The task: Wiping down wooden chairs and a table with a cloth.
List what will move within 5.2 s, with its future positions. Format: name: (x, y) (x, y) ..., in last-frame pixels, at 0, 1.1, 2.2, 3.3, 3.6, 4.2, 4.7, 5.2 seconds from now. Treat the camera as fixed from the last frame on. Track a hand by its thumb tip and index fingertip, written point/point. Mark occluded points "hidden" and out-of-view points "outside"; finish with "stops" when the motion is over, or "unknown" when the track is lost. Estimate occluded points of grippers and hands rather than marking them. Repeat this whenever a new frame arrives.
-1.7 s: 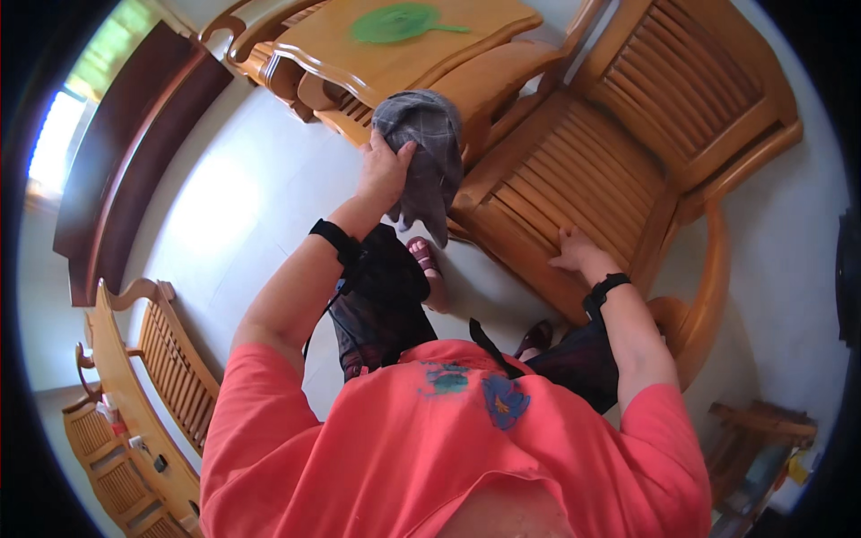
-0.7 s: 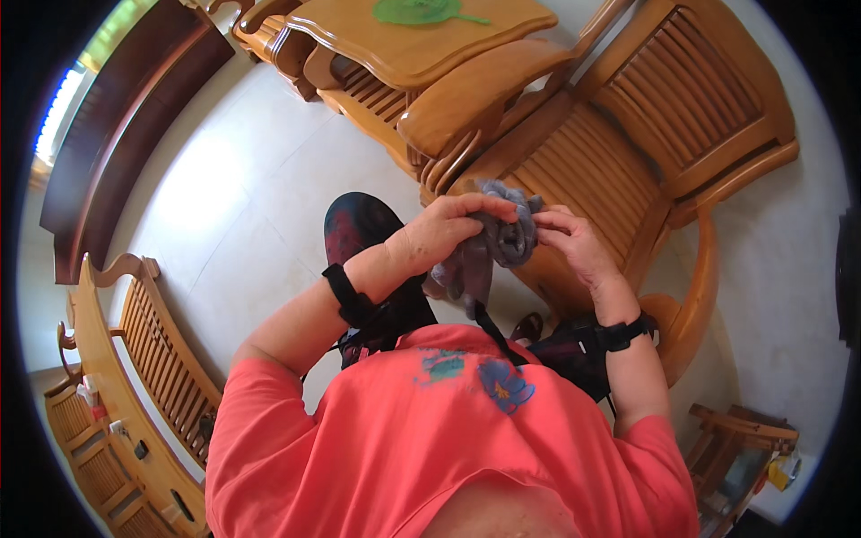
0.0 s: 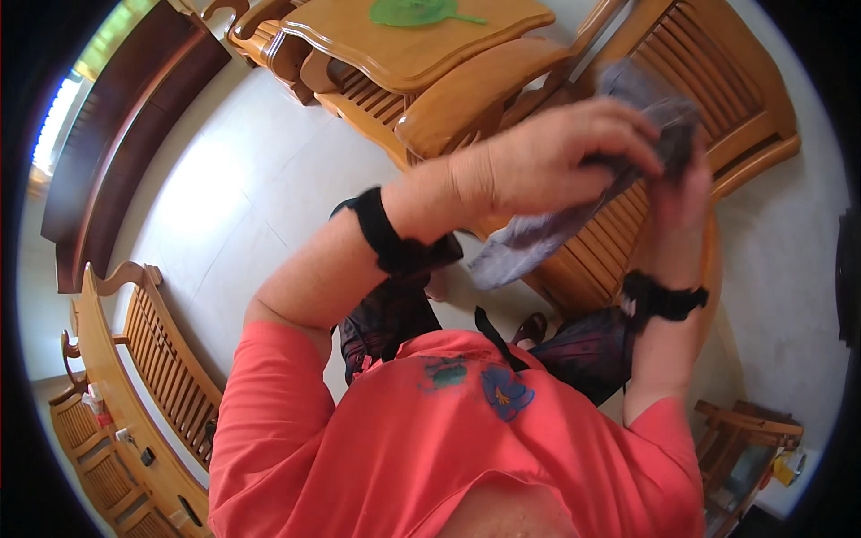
gray checked cloth: (626, 155) (547, 131) (531, 122) (553, 157) (558, 167) (546, 125) (554, 162) (550, 154)
left hand: (597, 169)/(647, 166) (466, 143)/(473, 92) (484, 124)/(484, 80) (476, 140)/(482, 90) (473, 135)/(478, 90) (475, 137)/(480, 87) (470, 126)/(475, 81) (461, 127)/(470, 80)
right hand: (693, 128)/(663, 104) (546, 34)/(555, 36) (531, 70)/(522, 57) (552, 42)/(555, 46) (551, 37)/(558, 42) (561, 59)/(561, 51) (589, 156)/(584, 149) (489, 142)/(484, 138)

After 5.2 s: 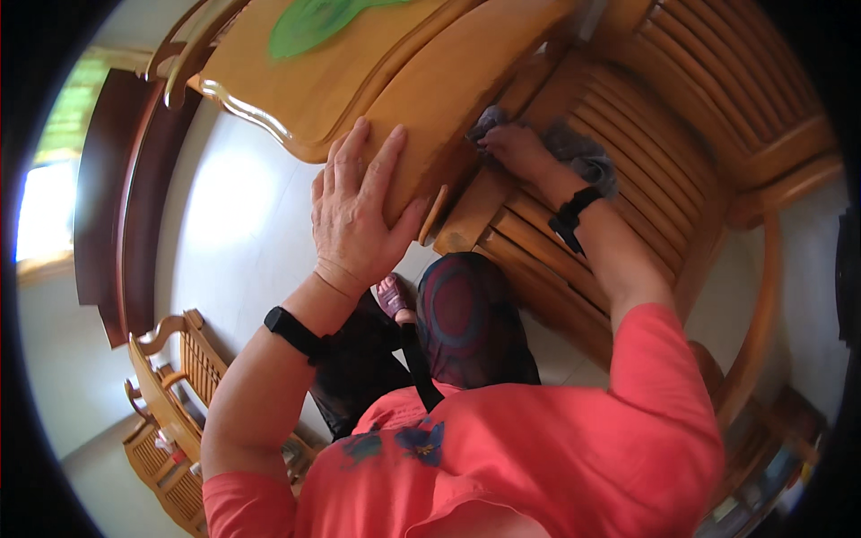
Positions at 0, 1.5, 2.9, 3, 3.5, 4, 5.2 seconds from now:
gray checked cloth: (572, 153) (578, 126) (577, 130) (588, 120) (585, 118) (571, 127) (572, 119)
right hand: (488, 149)/(483, 142) (499, 124)/(497, 124) (516, 128)/(505, 124) (528, 116)/(516, 110) (514, 124)/(507, 124) (496, 144)/(494, 143) (513, 145)/(495, 139)

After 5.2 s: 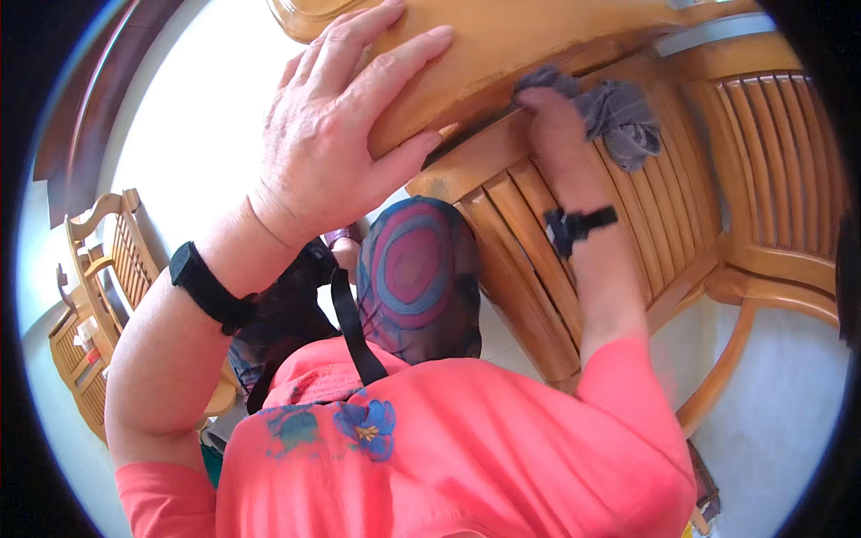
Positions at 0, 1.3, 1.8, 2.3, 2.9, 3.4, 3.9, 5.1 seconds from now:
gray checked cloth: (616, 116) (623, 108) (668, 120) (616, 111) (624, 107) (620, 112) (635, 111) (631, 109)
left hand: (424, 130)/(447, 26) (418, 143)/(444, 33) (413, 140)/(442, 39) (408, 131)/(454, 43) (411, 123)/(456, 34) (429, 136)/(448, 29) (429, 130)/(452, 25) (414, 127)/(439, 27)
right hand: (540, 110)/(521, 95) (524, 98)/(533, 95) (612, 71)/(617, 67) (529, 115)/(523, 95) (544, 105)/(538, 84) (534, 114)/(525, 92) (569, 90)/(560, 68) (568, 94)/(554, 76)

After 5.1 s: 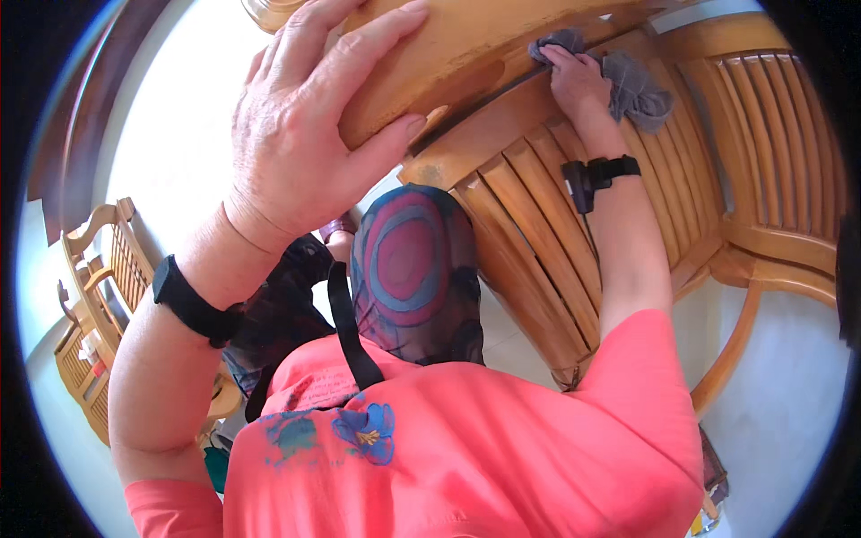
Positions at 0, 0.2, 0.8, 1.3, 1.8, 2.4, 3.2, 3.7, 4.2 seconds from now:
gray checked cloth: (627, 87) (607, 91) (600, 76) (645, 89) (598, 83) (606, 97) (585, 112) (616, 125) (580, 108)
left hand: (396, 115)/(416, 4) (390, 114)/(433, 11) (380, 133)/(409, 23) (377, 131)/(406, 21) (377, 126)/(404, 19) (383, 116)/(422, 15) (377, 115)/(401, 16) (383, 108)/(399, 11) (379, 117)/(403, 20)
right hand: (560, 73)/(544, 56) (510, 96)/(489, 82) (477, 55)/(465, 51) (550, 26)/(551, 22) (466, 70)/(460, 62) (471, 44)/(456, 26) (485, 98)/(470, 73) (479, 88)/(469, 30) (574, 121)/(573, 85)

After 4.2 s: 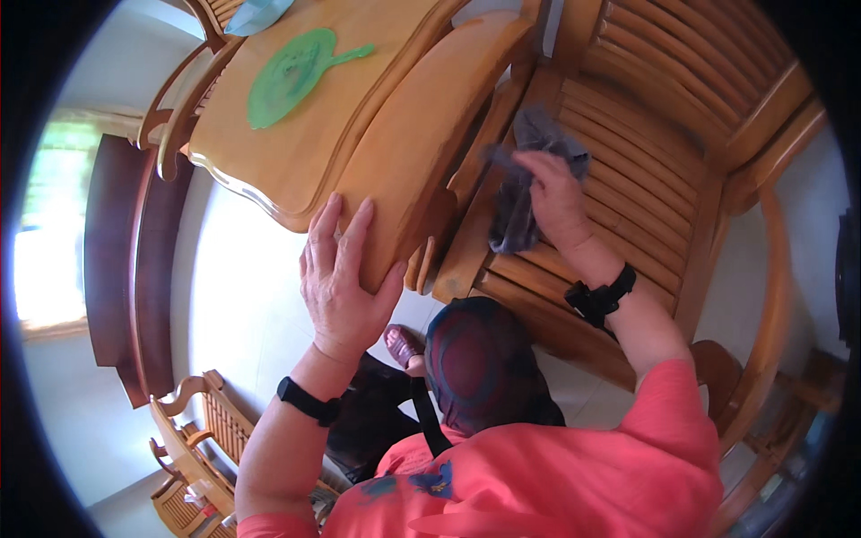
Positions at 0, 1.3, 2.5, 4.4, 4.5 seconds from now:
gray checked cloth: (527, 175) (588, 126) (553, 127) (660, 180) (671, 188)
left hand: (389, 263)/(368, 203) (395, 281)/(371, 214) (393, 287)/(362, 220) unknown
right hand: (530, 186)/(511, 162) (543, 108)/(539, 95) (563, 87)/(559, 75) (685, 146)/(691, 141) (696, 152)/(702, 148)

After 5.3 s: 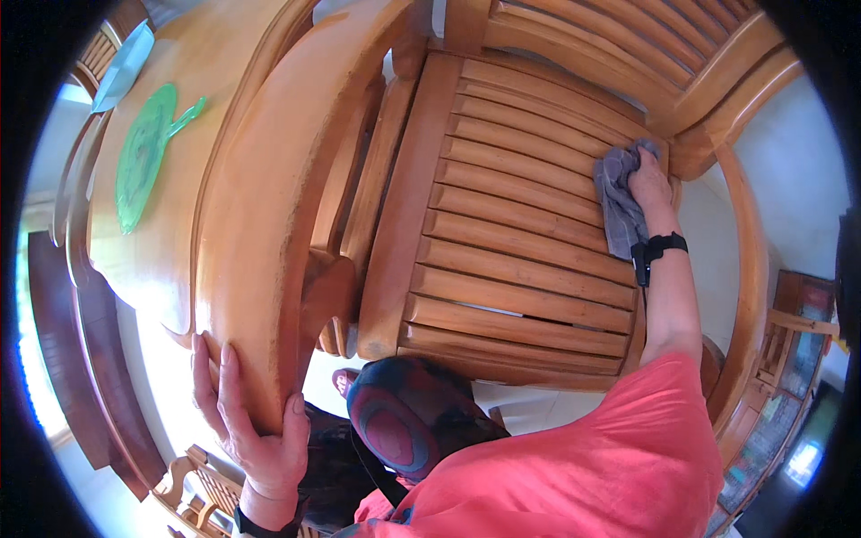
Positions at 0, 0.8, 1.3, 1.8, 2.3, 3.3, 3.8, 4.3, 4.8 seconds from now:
gray checked cloth: (619, 195) (633, 194) (635, 192) (592, 175) (477, 160) (608, 193) (553, 165) (511, 137) (573, 177)
left hand: (286, 398)/(224, 344) (291, 396)/(215, 348) (282, 395)/(214, 348) (286, 395)/(224, 345) (287, 397)/(226, 347) (289, 396)/(224, 345) (286, 398)/(224, 348) (287, 401)/(230, 345) (297, 372)/(244, 331)
right hand: (642, 168)/(641, 146) (662, 144)/(681, 137) (666, 139)/(684, 132) (612, 143)/(612, 123) (476, 101)/(469, 79) (641, 143)/(661, 136) (553, 102)/(553, 85) (480, 89)/(474, 69) (469, 148)/(466, 136)

